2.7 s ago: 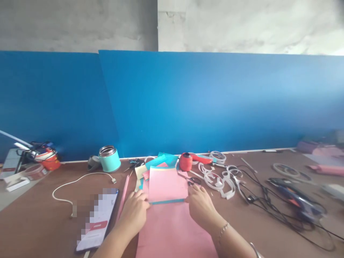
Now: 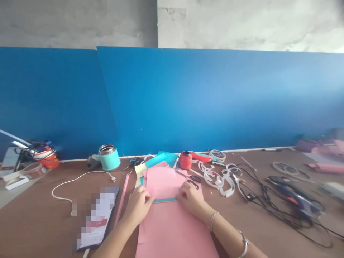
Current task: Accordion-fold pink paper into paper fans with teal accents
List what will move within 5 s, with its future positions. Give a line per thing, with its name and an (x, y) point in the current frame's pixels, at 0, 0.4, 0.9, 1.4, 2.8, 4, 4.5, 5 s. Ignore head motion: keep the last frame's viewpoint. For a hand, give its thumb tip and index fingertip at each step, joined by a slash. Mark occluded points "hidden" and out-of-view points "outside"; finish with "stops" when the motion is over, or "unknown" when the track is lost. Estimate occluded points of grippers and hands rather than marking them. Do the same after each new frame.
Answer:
left hand: (153, 196)/(149, 203) (152, 197)/(148, 202) (160, 201)/(164, 204) (132, 201)/(140, 209) (159, 198)/(164, 197) (152, 196)/(149, 202) (153, 195)/(149, 202) (158, 196)/(166, 193)
right hand: (180, 195)/(184, 200) (181, 195)/(185, 199) (174, 198)/(169, 201) (185, 203)/(181, 205) (179, 195)/(176, 199) (180, 191)/(184, 197) (180, 192)/(184, 197) (179, 193)/(174, 192)

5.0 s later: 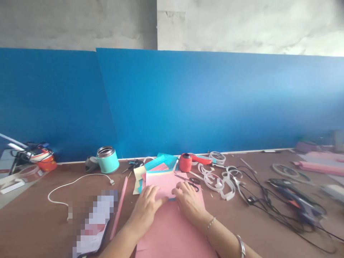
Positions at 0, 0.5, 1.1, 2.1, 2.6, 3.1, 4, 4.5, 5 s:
left hand: (157, 200)/(166, 197) (137, 206)/(145, 214) (164, 198)/(163, 207) (154, 203)/(156, 209) (152, 198)/(150, 205) (151, 197)/(150, 203) (154, 201)/(161, 206) (145, 204)/(153, 209) unknown
right hand: (178, 196)/(173, 195) (187, 201)/(180, 202) (171, 207)/(171, 213) (182, 200)/(179, 205) (182, 194)/(184, 200) (182, 194)/(186, 199) (182, 201)/(175, 203) (183, 196)/(182, 202) (173, 210)/(165, 209)

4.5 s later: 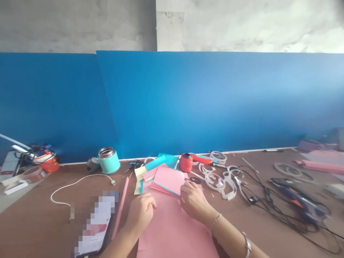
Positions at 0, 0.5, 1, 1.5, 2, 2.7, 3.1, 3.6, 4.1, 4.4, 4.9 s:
small pink pleated paper with teal edges: (168, 182) (167, 186) (165, 190) (166, 190) (164, 190) (165, 189) (164, 188) (164, 188) (159, 186) (152, 178) (166, 190)
right hand: (184, 196)/(184, 202) (174, 210)/(166, 209) (179, 198)/(178, 203) (180, 196)/(182, 203) (182, 196)/(187, 201) (182, 196)/(184, 198) (174, 200)/(168, 201) (185, 200)/(184, 204) (174, 202)/(172, 207) (177, 209)/(165, 205) (178, 199)/(179, 203)

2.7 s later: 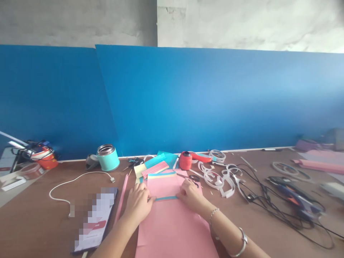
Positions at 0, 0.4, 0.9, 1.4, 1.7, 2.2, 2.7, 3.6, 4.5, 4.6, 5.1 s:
small pink pleated paper with teal edges: (164, 186) (163, 186) (164, 186) (158, 184) (152, 175) (165, 187) (163, 186) (163, 186) (166, 183) (165, 183) (152, 172)
left hand: (152, 196)/(150, 200) (160, 197)/(166, 197) (135, 195)/(144, 199) (162, 191)/(158, 205) (151, 191)/(157, 184) (156, 200)/(158, 206) (152, 195)/(149, 201) (151, 195)/(154, 193) (144, 202)/(152, 207) (152, 204)/(160, 207) (151, 192)/(157, 190)
right hand: (182, 193)/(183, 196) (173, 197)/(167, 198) (184, 198)/(182, 201) (174, 199)/(171, 204) (176, 206)/(165, 202) (178, 196)/(178, 200) (180, 190)/(184, 197) (180, 192)/(177, 190) (183, 193)/(183, 199) (182, 191)/(182, 198) (175, 208)/(165, 204)

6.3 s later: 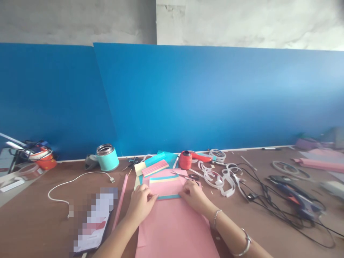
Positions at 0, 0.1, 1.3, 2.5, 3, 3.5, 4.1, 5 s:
small pink pleated paper with teal edges: (166, 188) (166, 188) (166, 187) (164, 180) (165, 190) stops
left hand: (155, 194)/(152, 200) (155, 194)/(152, 200) (159, 197)/(165, 199) (154, 192)/(160, 183) (157, 199)/(158, 204) (155, 195)/(151, 202) (153, 196)/(150, 200) (137, 197)/(144, 203)
right hand: (183, 192)/(187, 197) (183, 192)/(187, 196) (178, 198)/(172, 200) (177, 200)/(166, 194) (181, 197)/(178, 201) (183, 192)/(185, 198) (183, 192)/(184, 197) (184, 197)/(183, 201)

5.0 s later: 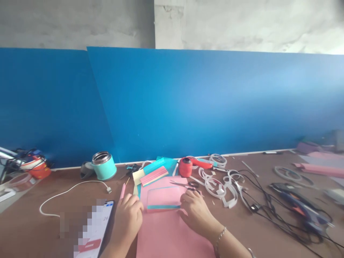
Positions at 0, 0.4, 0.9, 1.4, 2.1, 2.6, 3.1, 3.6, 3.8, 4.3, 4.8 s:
small pink pleated paper with teal edges: (165, 198) (157, 196) (164, 200) (164, 202) (164, 201) (164, 201) (164, 199) (164, 201) (167, 194) (152, 195) (165, 203)
left hand: (135, 210)/(142, 216) (163, 206)/(164, 215) (155, 210)/(164, 202) (152, 210)/(151, 217) (149, 207)/(147, 214) (149, 208)/(147, 214) (156, 209)/(163, 208) (135, 211)/(145, 219) (136, 211)/(145, 216) (157, 204)/(157, 215) (157, 213)/(164, 210)
right hand: (185, 208)/(184, 212) (176, 209)/(173, 215) (175, 208)/(170, 211) (182, 205)/(183, 213) (183, 204)/(189, 206) (183, 203)/(190, 205) (179, 208)/(173, 207) (188, 210)/(184, 212) (185, 206)/(186, 213) (173, 218)/(168, 223) (176, 208)/(173, 210)

